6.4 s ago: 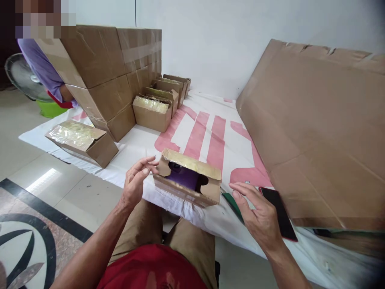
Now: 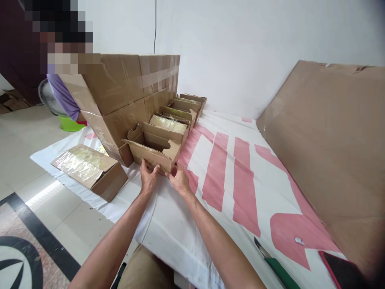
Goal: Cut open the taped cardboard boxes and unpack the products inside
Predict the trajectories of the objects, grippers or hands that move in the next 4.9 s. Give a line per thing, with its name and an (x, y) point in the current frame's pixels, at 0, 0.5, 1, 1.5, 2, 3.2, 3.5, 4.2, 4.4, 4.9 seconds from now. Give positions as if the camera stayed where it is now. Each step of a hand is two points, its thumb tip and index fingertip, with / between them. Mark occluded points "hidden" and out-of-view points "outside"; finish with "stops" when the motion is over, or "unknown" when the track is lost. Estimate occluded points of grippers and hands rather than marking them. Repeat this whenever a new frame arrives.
taped cardboard box: (90, 171) (90, 171) (91, 174) (209, 237) (224, 250) (222, 254) stops
green utility knife: (277, 268) (277, 268) (277, 268) (277, 268) (278, 278) (238, 241) (231, 236) (217, 226) (221, 230) (248, 249)
left hand: (159, 164)/(148, 156) (134, 212)/(143, 205) (62, 167)/(60, 167) (178, 242)/(171, 217) (180, 232)/(177, 215) (184, 215)/(194, 208) stops
right hand: (166, 174)/(171, 164) (169, 185)/(169, 179) (96, 191)/(121, 159) (246, 275)/(261, 236) outside/(274, 272) (244, 249)/(226, 225) (236, 244)/(222, 229) (232, 239)/(234, 243) (237, 243)/(238, 246) (257, 260)/(275, 279)

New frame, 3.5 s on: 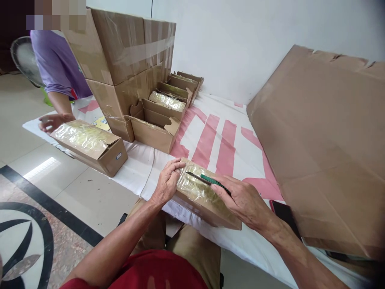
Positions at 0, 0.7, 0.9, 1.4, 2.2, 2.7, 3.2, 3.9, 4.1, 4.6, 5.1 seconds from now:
green utility knife: (212, 181) (203, 177) (205, 179) (223, 189) (241, 217) (244, 223) (248, 229) stops
white Super Meal pouch: hidden hidden hidden hidden hidden (210, 194) (205, 191) (242, 160) (229, 179) (214, 194) (335, 143)
left hand: (178, 170)/(186, 166) (178, 170)/(185, 166) (178, 170)/(186, 166) (178, 171)/(185, 166) (178, 176)/(175, 168) (173, 191)/(173, 186) (186, 194)/(189, 198) (189, 183)/(185, 161) (177, 168)/(194, 175) (179, 195)/(182, 158) (258, 112)/(213, 76)
right hand: (214, 183)/(206, 178) (212, 182)/(214, 186) (216, 184)/(216, 188) (227, 194)/(237, 203) (245, 221)/(242, 214) (243, 215)/(230, 212) (217, 192)/(216, 188) (263, 173)/(260, 174) (268, 196)/(262, 196) (290, 214)/(261, 169) unknown

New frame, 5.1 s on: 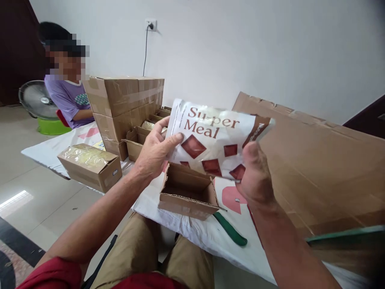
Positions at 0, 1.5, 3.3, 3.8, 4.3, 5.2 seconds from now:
taped cardboard box: (137, 144) (137, 144) (149, 140) (155, 135) (154, 132) (157, 130)
taped cardboard box: (189, 193) (189, 193) (195, 203) (195, 203) (192, 202) (148, 149)
white Super Meal pouch: (215, 141) (139, 160) (145, 154) (152, 147) (152, 143) hidden
left hand: (187, 131)/(177, 117) (146, 169)/(134, 160) (150, 160)/(138, 152) (156, 151)/(146, 144) (156, 151)/(146, 144) (145, 168)/(135, 159)
right hand: (242, 139)/(225, 132) (147, 161)/(147, 160) (208, 215)/(217, 192) unknown

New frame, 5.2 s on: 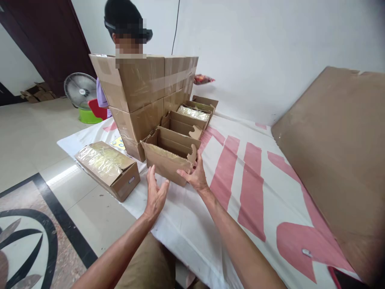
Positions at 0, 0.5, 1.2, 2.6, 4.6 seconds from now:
taped cardboard box: (108, 169) (108, 169) (107, 169) (176, 213) (174, 215)
small white sticker: (131, 181) (131, 181) hidden (217, 251) (308, 249)
left hand: (165, 181)/(153, 166) (169, 177)/(164, 161) (83, 157)/(74, 152) (161, 210)/(150, 189) (163, 212)/(151, 191)
right hand: (176, 170)/(197, 147) (176, 173)/(193, 154) (115, 190)/(136, 161) (224, 257)/(218, 249) (316, 249)/(314, 247)

